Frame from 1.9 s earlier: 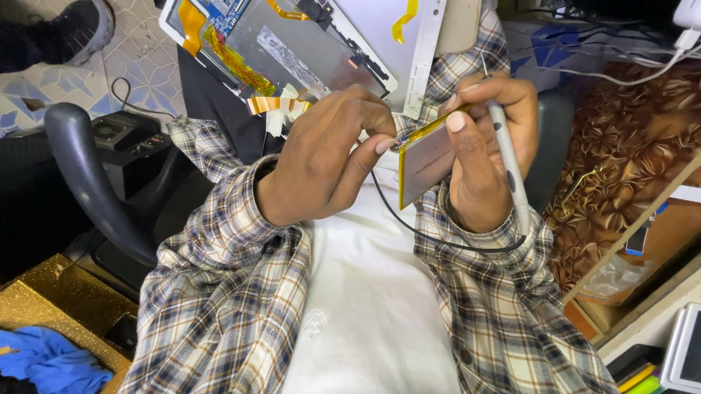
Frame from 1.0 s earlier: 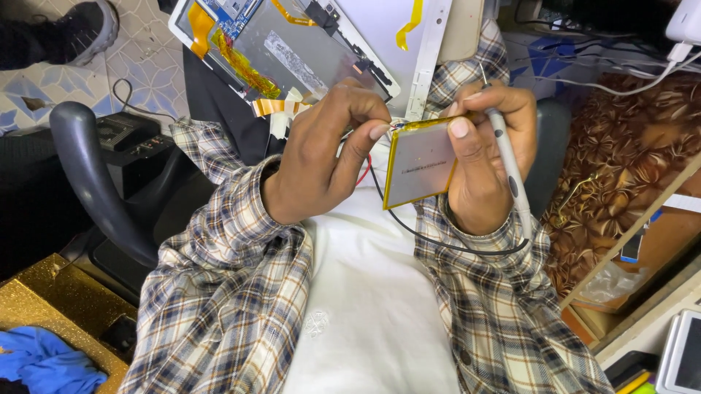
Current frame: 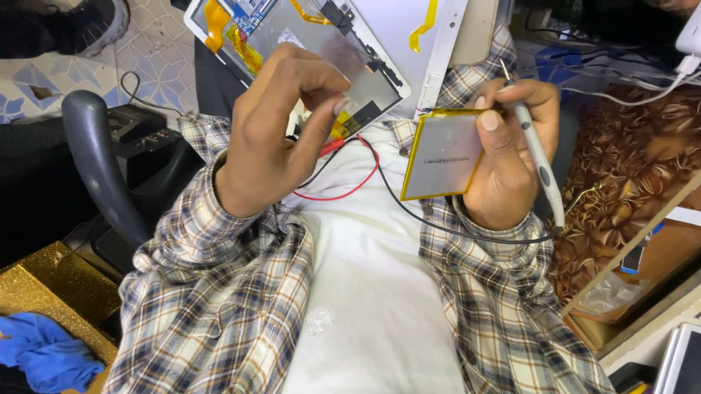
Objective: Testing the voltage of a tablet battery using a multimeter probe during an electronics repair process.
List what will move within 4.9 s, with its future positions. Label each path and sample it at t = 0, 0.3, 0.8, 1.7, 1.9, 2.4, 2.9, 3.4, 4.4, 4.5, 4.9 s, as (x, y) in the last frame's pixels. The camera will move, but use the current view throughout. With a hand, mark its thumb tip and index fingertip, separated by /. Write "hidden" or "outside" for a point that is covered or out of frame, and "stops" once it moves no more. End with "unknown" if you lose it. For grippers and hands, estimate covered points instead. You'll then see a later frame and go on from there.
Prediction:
silver battery with yellow edges: (445, 154) (447, 152) (443, 160) (418, 153) (423, 151) (446, 146) (447, 154) (442, 168) (435, 175) (435, 175) (439, 183)
gray multimeter probe with black lead: (538, 156) (539, 156) (536, 165) (495, 153) (507, 154) (533, 157) (529, 146) (527, 166) (519, 163) stops
red multimeter probe: (331, 147) (331, 147) (339, 151) outside outside outside (393, 104) (370, 145) (370, 146) (371, 146) (378, 151)
opened tablet with blue circuit board: (298, 39) (298, 39) (298, 39) (307, 52) (322, 48) (368, 46) (363, 40) stops
left hand: (338, 96)/(338, 92) (331, 155)/(312, 148) (343, 156)/(343, 151) outside/(243, 28) outside/(259, 27) outside (389, 100)/(413, 52) (426, 146)/(437, 128) (423, 148)/(436, 130) (424, 148)/(437, 131) (432, 155)/(443, 138)
right hand: (487, 117)/(509, 100) (492, 116)/(514, 100) (489, 126)/(512, 113) (452, 120)/(467, 106) (461, 118)/(479, 107) (493, 119)/(521, 106) (494, 117)/(513, 104) (492, 129)/(518, 118) (480, 131)/(503, 118) stops

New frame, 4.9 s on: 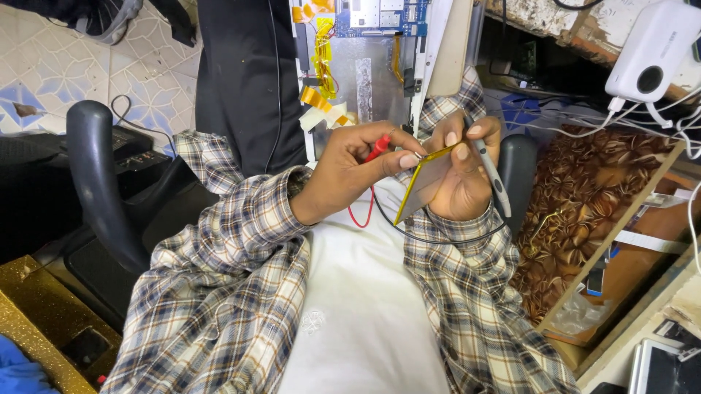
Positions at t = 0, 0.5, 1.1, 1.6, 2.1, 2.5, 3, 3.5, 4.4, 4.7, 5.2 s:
silver battery with yellow edges: (426, 184) (426, 192) (420, 196) (431, 184) (434, 184) (430, 184) (426, 176) (414, 172) (408, 173) (400, 174) (399, 175)
gray multimeter probe with black lead: (492, 173) (486, 170) (481, 168) (488, 160) (484, 158) (481, 157) (483, 163) (477, 181) (452, 189) (444, 193) (443, 193)
red multimeter probe: (377, 149) (378, 152) (376, 159) (377, 112) hidden hidden hidden hidden (381, 160) stops
left hand: (421, 154)/(430, 141) (420, 164)/(431, 155) (420, 169)/(430, 160) (378, 119)/(405, 105) (409, 151)/(430, 141) (411, 153)/(431, 136) (408, 142)/(422, 128) (394, 141)/(406, 129) stops
right hand: (459, 148)/(479, 136) (453, 153)/(468, 141) (443, 157)/(458, 144) (460, 143)/(472, 130) (458, 139)/(468, 126) (455, 136)/(464, 125) (454, 142)/(466, 129) (456, 148)/(450, 136) (419, 157)/(434, 150) (403, 155)/(413, 153) (401, 151)/(409, 151)

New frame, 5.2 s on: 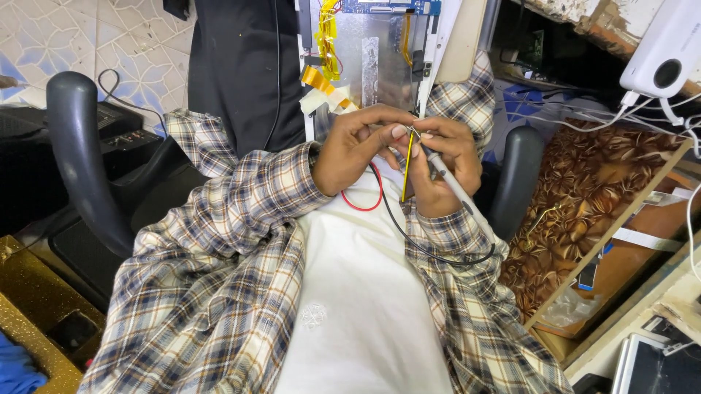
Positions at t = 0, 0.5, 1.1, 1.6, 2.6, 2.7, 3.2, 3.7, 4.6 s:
gray multimeter probe with black lead: (455, 185) (456, 185) (460, 181) (474, 170) stops
right hand: (412, 139)/(420, 140) (415, 137)/(425, 140) (422, 138)/(429, 139) (429, 134)/(439, 135) stops

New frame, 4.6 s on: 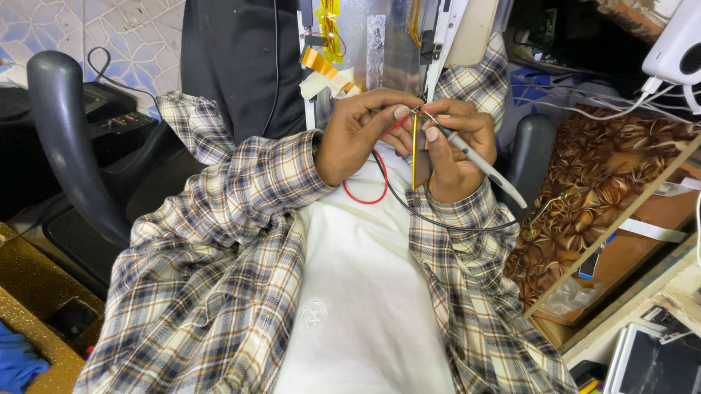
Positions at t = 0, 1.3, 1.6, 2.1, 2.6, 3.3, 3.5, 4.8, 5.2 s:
silver battery with yellow edges: (419, 153) (420, 152) (421, 152) (421, 152) (420, 151) (427, 159) (431, 159) (413, 133) (412, 134)
gray multimeter probe with black lead: (482, 163) (485, 162) (486, 162) (486, 163) (485, 162) (493, 171) (497, 162) (476, 164) (477, 162)
red multimeter probe: (394, 126) (394, 125) (392, 125) (394, 123) (394, 124) (391, 130) (393, 136) (372, 117) (360, 100)
left hand: (404, 106)/(421, 98) (398, 112)/(408, 96) (398, 113)/(411, 98) (398, 111)/(412, 100) (397, 111)/(413, 101) (411, 126)/(429, 94) (422, 135)/(438, 110) (406, 110)/(413, 115) (399, 88)/(400, 94)
right hand: (433, 127)/(444, 126) (437, 126)/(447, 127) (436, 125)/(447, 126) (436, 126)/(447, 127) (435, 127)/(446, 127) (446, 145)/(460, 139) (450, 142)/(466, 133) (437, 125)/(445, 122) (441, 123)/(449, 120)

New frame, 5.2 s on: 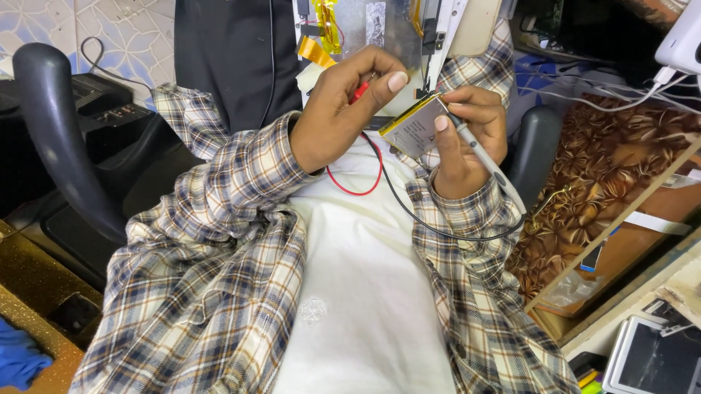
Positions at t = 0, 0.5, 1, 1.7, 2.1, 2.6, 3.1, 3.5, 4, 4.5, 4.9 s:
red multimeter probe: (360, 92) (374, 104) (376, 105) (375, 104) (377, 104) (378, 106) (378, 107) (379, 108) (377, 111) (375, 113) (373, 116)
left hand: (402, 79)/(403, 86) (418, 102)/(421, 101) (420, 105)/(421, 106) (414, 101)/(421, 103) (418, 104)/(420, 107) (419, 104)/(421, 105) (420, 106)/(423, 106) (424, 105)/(424, 107) (409, 86)/(422, 107) (404, 90)/(429, 94) (414, 96)/(433, 96)

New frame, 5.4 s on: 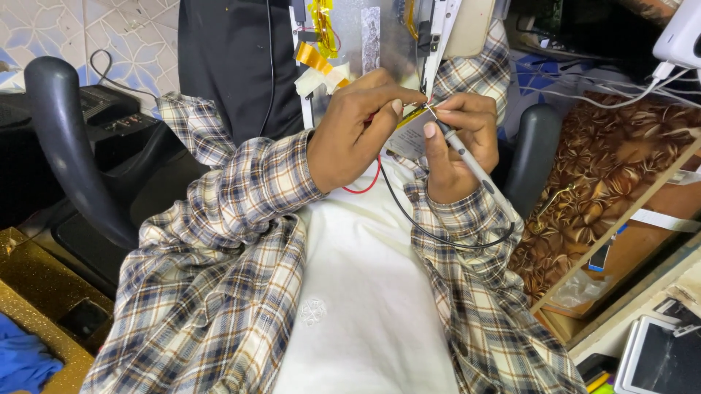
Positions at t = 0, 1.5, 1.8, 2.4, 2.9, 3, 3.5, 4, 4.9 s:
gray multimeter probe with black lead: (473, 165) (470, 171) (471, 171) (471, 170) (470, 168) (469, 168) (456, 181) stops
left hand: (397, 102)/(424, 101) (413, 114)/(420, 104) (413, 114)/(420, 102) (415, 114)/(420, 102) (416, 117)/(416, 104) (416, 117)/(416, 104) (411, 114)/(410, 103) (414, 116)/(414, 107) (414, 118)/(411, 113)

